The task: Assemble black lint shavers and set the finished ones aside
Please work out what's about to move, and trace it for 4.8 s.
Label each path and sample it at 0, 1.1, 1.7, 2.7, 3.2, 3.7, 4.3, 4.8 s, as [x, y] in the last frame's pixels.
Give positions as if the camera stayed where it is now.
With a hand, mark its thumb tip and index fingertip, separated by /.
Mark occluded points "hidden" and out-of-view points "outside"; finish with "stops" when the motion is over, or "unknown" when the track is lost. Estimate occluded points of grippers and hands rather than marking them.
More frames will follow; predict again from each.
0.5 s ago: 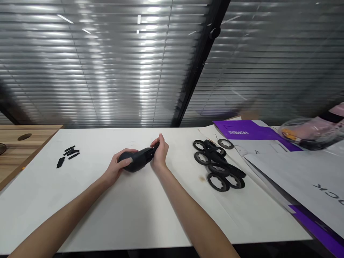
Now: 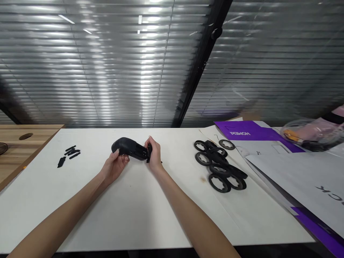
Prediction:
black lint shaver: [130, 148] [120, 150] [122, 152] [121, 147] [125, 148] [127, 149] [130, 154] [129, 154]
curved black shaver cover: [149, 153] [139, 164] [139, 164] [141, 150] [143, 150] [142, 150] hidden hidden
left hand: [121, 147]/[123, 150] [110, 139]/[124, 143] [112, 139]/[126, 144] [106, 141]/[118, 142] [114, 143]/[122, 144] [120, 148]/[126, 147] [127, 152]/[128, 149] [126, 150]/[127, 148]
right hand: [149, 134]/[147, 148] [128, 152]/[137, 156] [127, 150]/[136, 157] [139, 135]/[138, 147] [140, 135]/[143, 146] [141, 136]/[141, 146] [141, 139]/[138, 147] [138, 139]/[140, 151]

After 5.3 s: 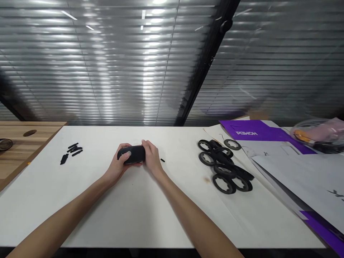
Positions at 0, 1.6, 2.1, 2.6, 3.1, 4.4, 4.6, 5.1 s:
black lint shaver: [132, 154] [130, 146] [130, 147] [129, 148] [129, 148] [134, 143] [135, 143] [139, 140]
left hand: [132, 151]/[131, 148] [118, 137]/[125, 134] [120, 138]/[124, 134] [123, 138]/[128, 141] [118, 137]/[125, 137] [120, 139]/[119, 151] [121, 138]/[121, 151] [130, 144]/[122, 155]

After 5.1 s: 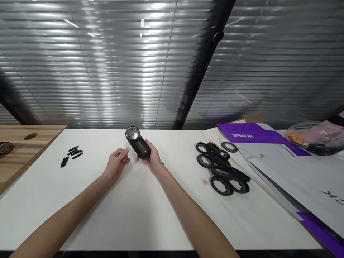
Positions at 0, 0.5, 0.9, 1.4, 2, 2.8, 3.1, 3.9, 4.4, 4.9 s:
black lint shaver: [139, 143] [138, 143] [137, 144] [128, 151] [126, 152] stops
left hand: [130, 147]/[122, 158] [132, 151]/[121, 157] [131, 149]/[125, 151] [133, 149]/[127, 156] [128, 145]/[125, 153] [125, 143]/[128, 151] [127, 144]/[128, 150] [125, 145]/[123, 153] stops
right hand: [144, 137]/[142, 150] [144, 137]/[141, 150] [143, 137]/[140, 150] [135, 142]/[133, 158] [133, 145]/[137, 159] unknown

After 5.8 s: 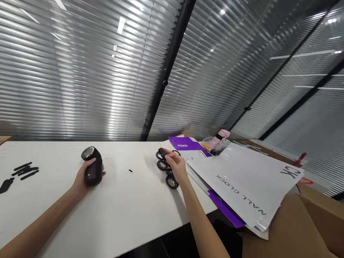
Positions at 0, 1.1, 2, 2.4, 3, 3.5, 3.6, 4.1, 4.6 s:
black lint shaver: [93, 166] [104, 174] stops
black plastic ring: [163, 153] [114, 170] [113, 170] [114, 170] [114, 168] [113, 168] [114, 167] [120, 164] [115, 170]
left hand: [97, 156]/[96, 162] [111, 165]/[113, 164] [109, 161]/[112, 165] [110, 161]/[114, 167] [111, 160]/[113, 164] [109, 159]/[115, 165] [110, 160]/[115, 166] [111, 163]/[112, 166] [114, 167]/[113, 164]
right hand: [167, 154]/[167, 159] [112, 179]/[110, 161] [111, 179]/[108, 161] [110, 180]/[109, 162] [113, 174]/[109, 161] [114, 172]/[110, 159] [115, 170]/[110, 158] [122, 163]/[116, 157] [115, 177]/[112, 160]

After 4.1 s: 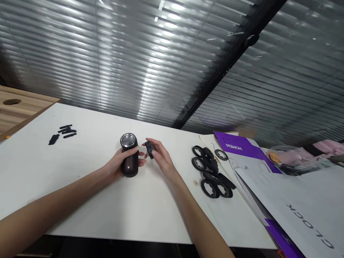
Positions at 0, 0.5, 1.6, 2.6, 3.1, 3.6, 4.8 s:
black lint shaver: [129, 155] [131, 156] [130, 156] [132, 158] [128, 159] [128, 162] [129, 169]
black plastic ring: [149, 150] [143, 154] [143, 156] [151, 154] [152, 155] [149, 154] [152, 159]
left hand: [139, 146]/[139, 148] [142, 151]/[141, 146] [143, 156]/[139, 148] [145, 163]/[137, 148] [137, 151]/[130, 142] [137, 151]/[140, 144] [140, 154]/[139, 147]
right hand: [152, 150]/[145, 140] [142, 162]/[140, 142] [144, 166]/[141, 145] [153, 158]/[148, 145] [158, 151]/[142, 148] [157, 152]/[140, 147] [159, 154]/[141, 155]

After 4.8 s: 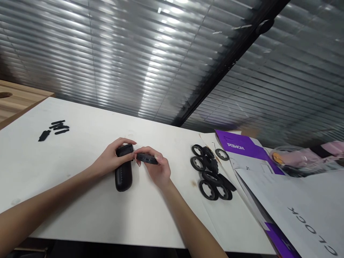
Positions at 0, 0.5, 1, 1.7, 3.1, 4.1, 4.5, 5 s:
black lint shaver: [124, 168] [124, 173] [124, 173] [126, 175] [136, 139] stops
black plastic ring: [147, 158] [144, 149] [142, 155] [118, 129] [137, 150] [137, 161] [141, 164] [139, 158]
left hand: [136, 152]/[136, 144] [129, 141]/[132, 142] [139, 154]/[140, 138] [116, 128]/[116, 122] [137, 155]/[138, 139] [135, 159]/[136, 149] [136, 171]/[137, 161] [133, 161]/[135, 157]
right hand: [155, 153]/[136, 154] [151, 150]/[136, 140] [145, 164]/[139, 139] [115, 188]/[115, 165] [139, 160]/[140, 139] [136, 173]/[135, 145] [145, 158]/[136, 149] [146, 157]/[140, 153]

